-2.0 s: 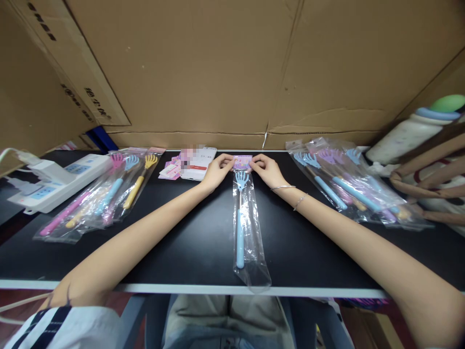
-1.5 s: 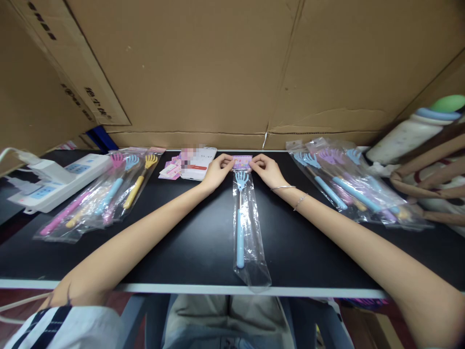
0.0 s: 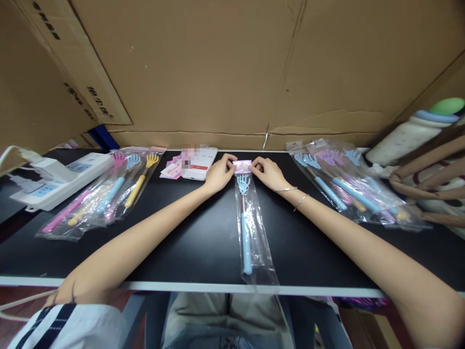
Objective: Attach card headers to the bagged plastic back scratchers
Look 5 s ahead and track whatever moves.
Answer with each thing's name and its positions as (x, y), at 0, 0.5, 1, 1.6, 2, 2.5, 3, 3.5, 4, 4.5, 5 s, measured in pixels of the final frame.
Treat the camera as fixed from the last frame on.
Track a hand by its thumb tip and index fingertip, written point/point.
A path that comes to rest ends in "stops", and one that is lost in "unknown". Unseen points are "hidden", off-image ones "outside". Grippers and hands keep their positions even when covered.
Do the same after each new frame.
left hand: (234, 167)/(235, 161) (235, 169)/(236, 166) (234, 169)/(237, 167) (234, 170)/(238, 172) (234, 170)/(238, 171) (234, 170)/(238, 171) (234, 170)/(239, 171) (233, 168)/(237, 169) (238, 172)/(242, 175) (235, 220)/(252, 224) (238, 229)/(244, 230)

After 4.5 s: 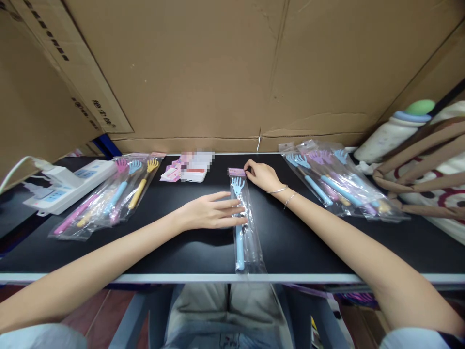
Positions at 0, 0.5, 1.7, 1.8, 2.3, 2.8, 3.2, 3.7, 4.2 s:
bagged blue back scratcher: (242, 223) (240, 222) (115, 190) stops
pink header card: (236, 173) (236, 174) (134, 153) stops
left hand: (229, 217)/(244, 220) (231, 225)/(238, 226) (98, 188)/(122, 188) (97, 188)/(121, 186) (177, 167)/(181, 166) (235, 174)/(238, 173) stops
right hand: (247, 172)/(245, 170) (247, 172)/(245, 170) (249, 172)/(245, 170) (249, 172)/(245, 170) (250, 172)/(245, 171) (250, 172)/(245, 171) (250, 172)/(245, 170) (305, 150)/(304, 150) (318, 157)/(326, 156)

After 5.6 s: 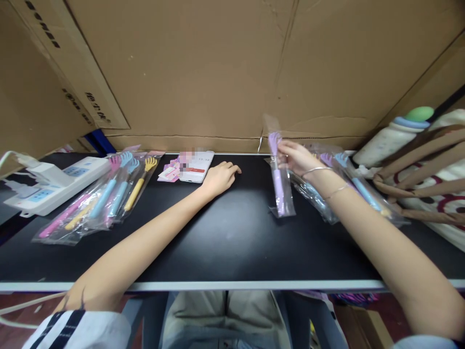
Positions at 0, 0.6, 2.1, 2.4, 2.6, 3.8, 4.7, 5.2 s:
bagged purple back scratcher: (278, 174) (249, 195) (245, 197) (244, 197) (244, 197) (253, 200) (250, 215) (250, 215)
bagged blue back scratcher: (310, 191) (310, 191) (309, 186) (318, 183) (321, 182) (312, 181) stops
left hand: (233, 173)/(239, 173) (238, 174)/(240, 172) (237, 175)/(241, 175) (236, 175)/(241, 175) (236, 175)/(242, 175) (245, 182)/(244, 175) (239, 176)/(241, 172) (236, 171)/(239, 161)
right hand: (275, 147)/(277, 148) (250, 175)/(253, 167) (261, 174)/(260, 171) (285, 167)/(279, 164) (287, 165)/(283, 163) (248, 175)/(241, 167) (243, 180)/(239, 182) (249, 171)/(243, 172)

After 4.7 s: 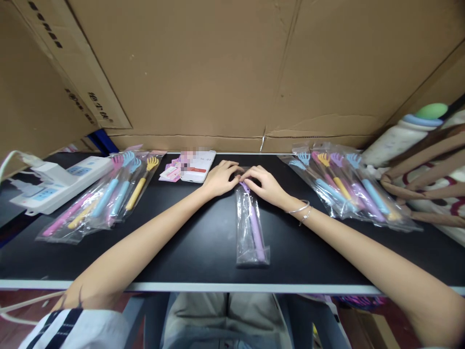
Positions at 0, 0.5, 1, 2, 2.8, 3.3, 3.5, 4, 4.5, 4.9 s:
left hand: (240, 176)/(242, 172) (237, 170)/(241, 161) (235, 166)/(237, 158) (234, 168)/(237, 161) (236, 168)/(238, 165) (238, 169)/(239, 165) (238, 169)/(240, 165) (235, 168)/(240, 165) (236, 164)/(242, 164) (236, 164)/(242, 164)
right hand: (245, 180)/(241, 182) (251, 171)/(245, 172) (249, 170)/(246, 169) (247, 171)/(242, 169) (247, 174)/(244, 174) (245, 173)/(240, 173) (244, 173)/(241, 173) (242, 171)/(241, 173) (244, 168)/(242, 170) (245, 169)/(245, 172)

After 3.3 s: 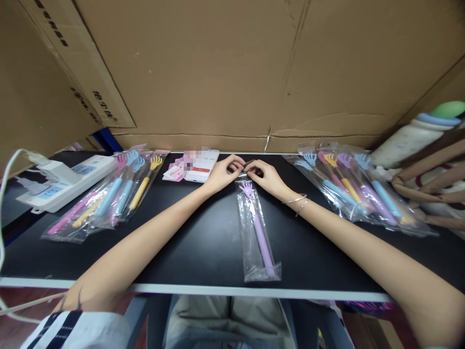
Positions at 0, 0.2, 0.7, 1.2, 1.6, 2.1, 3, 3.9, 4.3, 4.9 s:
left hand: (243, 169)/(244, 165) (242, 170)/(244, 165) (239, 168)/(245, 165) (241, 164)/(246, 164) (240, 164)/(247, 164) (239, 162)/(246, 162) (181, 176)/(176, 169) (177, 176)/(170, 166) (188, 162)/(177, 154) (185, 162)/(181, 159)

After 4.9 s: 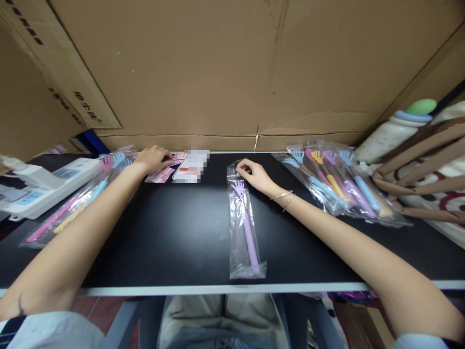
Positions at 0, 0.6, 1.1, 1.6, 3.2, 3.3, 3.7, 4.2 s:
pink header card: hidden hidden hidden hidden hidden hidden (173, 148) (239, 170)

